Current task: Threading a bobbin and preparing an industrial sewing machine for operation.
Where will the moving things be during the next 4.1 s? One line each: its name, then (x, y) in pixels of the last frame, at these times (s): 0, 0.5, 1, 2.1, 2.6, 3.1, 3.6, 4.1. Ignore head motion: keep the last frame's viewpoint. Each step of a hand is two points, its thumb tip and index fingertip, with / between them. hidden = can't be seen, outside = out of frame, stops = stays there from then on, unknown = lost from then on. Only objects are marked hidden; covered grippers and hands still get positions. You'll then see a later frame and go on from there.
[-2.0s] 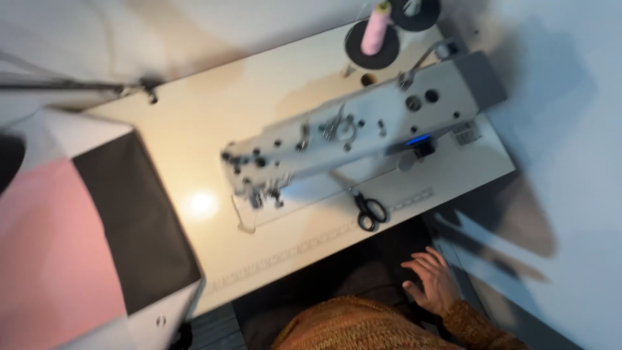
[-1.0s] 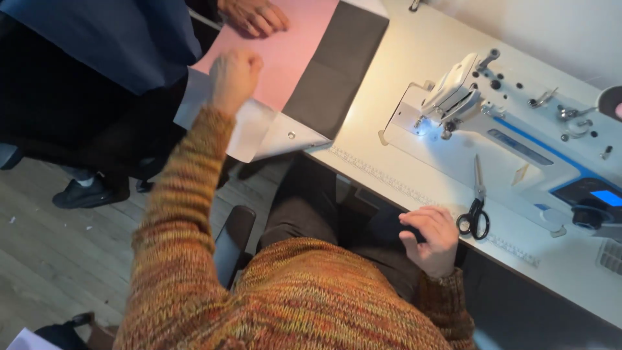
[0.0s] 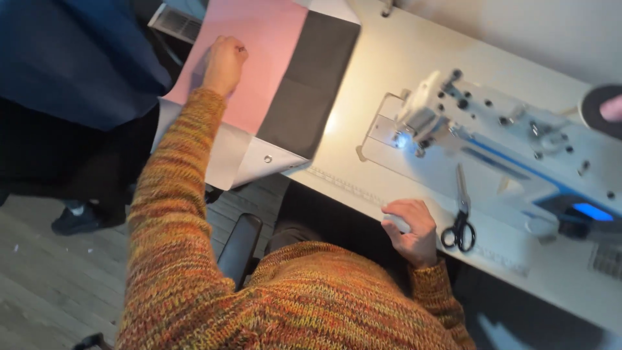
small metal bobbin: (240, 49) (422, 188) outside (553, 121) stops
left hand: (246, 53)/(243, 47) (413, 188)/(431, 178) (413, 215)/(421, 197) (426, 43)/(426, 72) (429, 45)/(425, 59) (416, 25)/(415, 17) (414, 175)/(411, 170) (395, 163)/(391, 149)
right hand: (380, 220)/(388, 212) (445, 205)/(443, 183) outside (548, 152)/(586, 115) (557, 156)/(585, 114) (576, 160)/(599, 121) (466, 158)/(467, 150) (429, 136)/(430, 143)

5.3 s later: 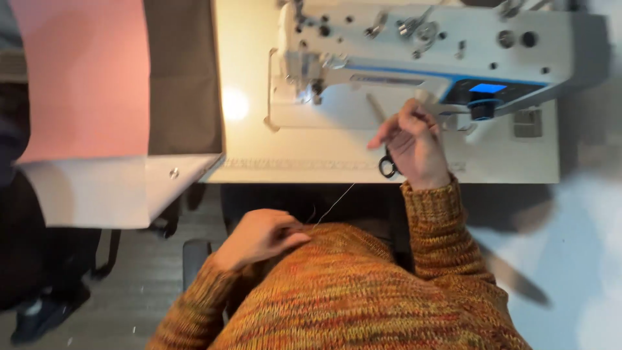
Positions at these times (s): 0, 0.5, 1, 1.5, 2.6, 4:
thin pale pink thread: (338, 201) (400, 117) (400, 28) (403, 99) (403, 66) (413, 43)
left hand: (305, 232)/(294, 225) (373, 128)/(393, 96) (375, 64)/(372, 42) (397, 121)/(394, 96) (416, 101)/(394, 26) (382, 69)/(380, 55)
right hand: (404, 114)/(402, 119) (393, 121)/(393, 120) (430, 4)/(439, 4) (416, 99)/(418, 92) (428, 47)/(428, 44) (443, 23)/(450, 20)

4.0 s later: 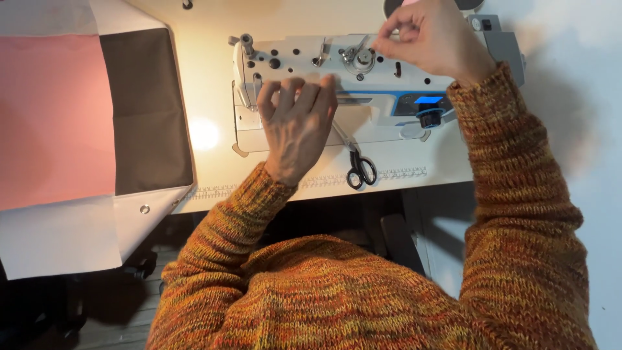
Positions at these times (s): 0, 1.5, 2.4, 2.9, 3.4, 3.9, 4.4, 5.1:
thin pale pink thread: (355, 61) (352, 73) (342, 67) (345, 72) (351, 78) (348, 71) stops
left hand: (330, 87)/(326, 76) (330, 95)/(326, 83) (329, 97)/(326, 86) (329, 99)/(326, 88) (325, 99)/(320, 88) (323, 103)/(319, 90) (323, 102)/(321, 90) (323, 109)/(318, 98)
right hand: (379, 42)/(385, 38) (374, 62)/(379, 55) (362, 44)/(362, 36) (367, 55)/(372, 50) (379, 65)/(384, 59) (386, 43)/(389, 33) (378, 86)/(372, 15) (359, 87)/(378, 25)

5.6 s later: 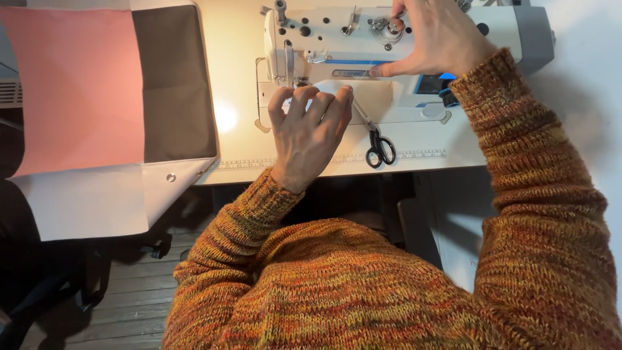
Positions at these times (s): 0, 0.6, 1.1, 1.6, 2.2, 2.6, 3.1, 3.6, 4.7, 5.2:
small metal bobbin: (395, 26) (395, 26) (395, 26) (395, 26) (395, 26) (395, 26) (395, 26) (404, 37) (397, 38) (387, 26)
left hand: (345, 99)/(343, 89) (346, 101)/(343, 89) (346, 105)/(343, 87) (344, 102)/(341, 86) (345, 102)/(345, 80) (343, 96)/(345, 73) (332, 89)/(335, 69) (333, 91)/(335, 72) (338, 98)/(339, 81) (338, 105)/(337, 91)
right hand: (377, 77)/(407, 26) (391, 73)/(394, 19) (399, 17)/(398, 18) (397, 19)/(400, 19) (399, 19)/(399, 18) (400, 14)/(397, 11) (412, 24)/(405, 21) (416, 41)/(409, 29) (411, 53)/(410, 32) (422, 51)/(432, 38)

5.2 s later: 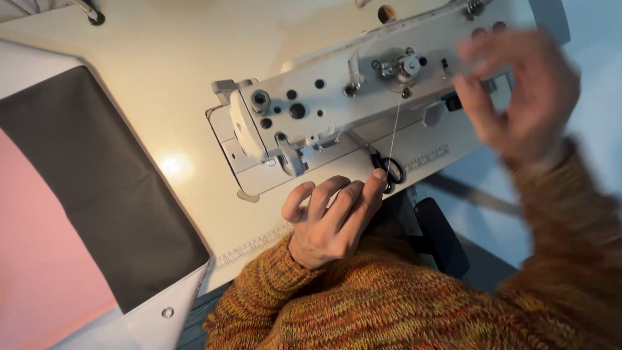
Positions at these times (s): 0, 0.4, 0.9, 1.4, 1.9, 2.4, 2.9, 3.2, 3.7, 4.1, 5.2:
black-handled scissors: (375, 156) (375, 156) (388, 123) (401, 158) (391, 179) (400, 200) (422, 224) (428, 226) (437, 210) (438, 205) (434, 190)
thin pale pink thread: (395, 131) (398, 146) (424, 170) (434, 184) (437, 180) (424, 175) (402, 201) (407, 198) (448, 139) (453, 129) (445, 121)
left hand: (372, 177)/(375, 172) (383, 194)/(378, 185) (408, 230)/(401, 226) (413, 232)/(414, 229) (404, 233)/(411, 229) (404, 233)/(417, 230) (386, 249)/(394, 250) (356, 260)/(357, 260) (340, 270)/(337, 269) (339, 276)/(335, 273) (340, 281)/(337, 278)
right hand: (460, 91)/(472, 75) (408, 167)/(415, 160) (377, 152)/(393, 132) (398, 187)/(393, 165) (393, 208)/(386, 184) (404, 233)/(395, 204) (426, 260)/(413, 225) (432, 262)/(419, 226) (435, 246)/(424, 212) (434, 239)/(426, 206) (428, 222)/(419, 192)

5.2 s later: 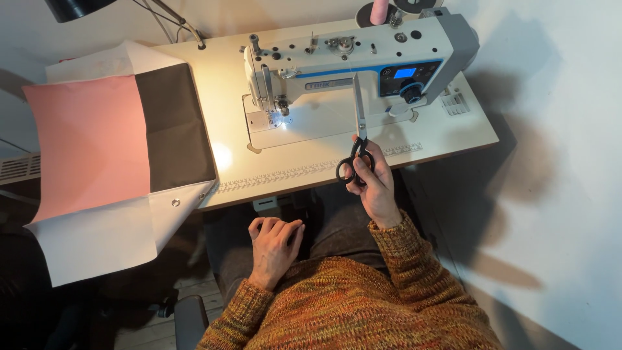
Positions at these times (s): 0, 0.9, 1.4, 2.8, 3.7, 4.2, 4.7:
black-handled scissors: (362, 133) (369, 133) (384, 133) (410, 136) (403, 144) (406, 148) (406, 153)
thin pale pink thread: (350, 72) (356, 78) (365, 85) (385, 85) (379, 98) (385, 104) (384, 107)
left hand: (302, 228)/(298, 223) (302, 227)/(299, 222) (303, 228)/(301, 222) (312, 219)/(310, 211) (397, 161)/(397, 132) (401, 156)/(403, 132) (397, 160)/(408, 139)
right hand: (359, 158)/(354, 137) (368, 160)/(361, 139) (380, 159)/(374, 136) (395, 166)/(401, 138) (386, 173)/(392, 150) (386, 174)/(397, 154) (379, 177)/(400, 152)

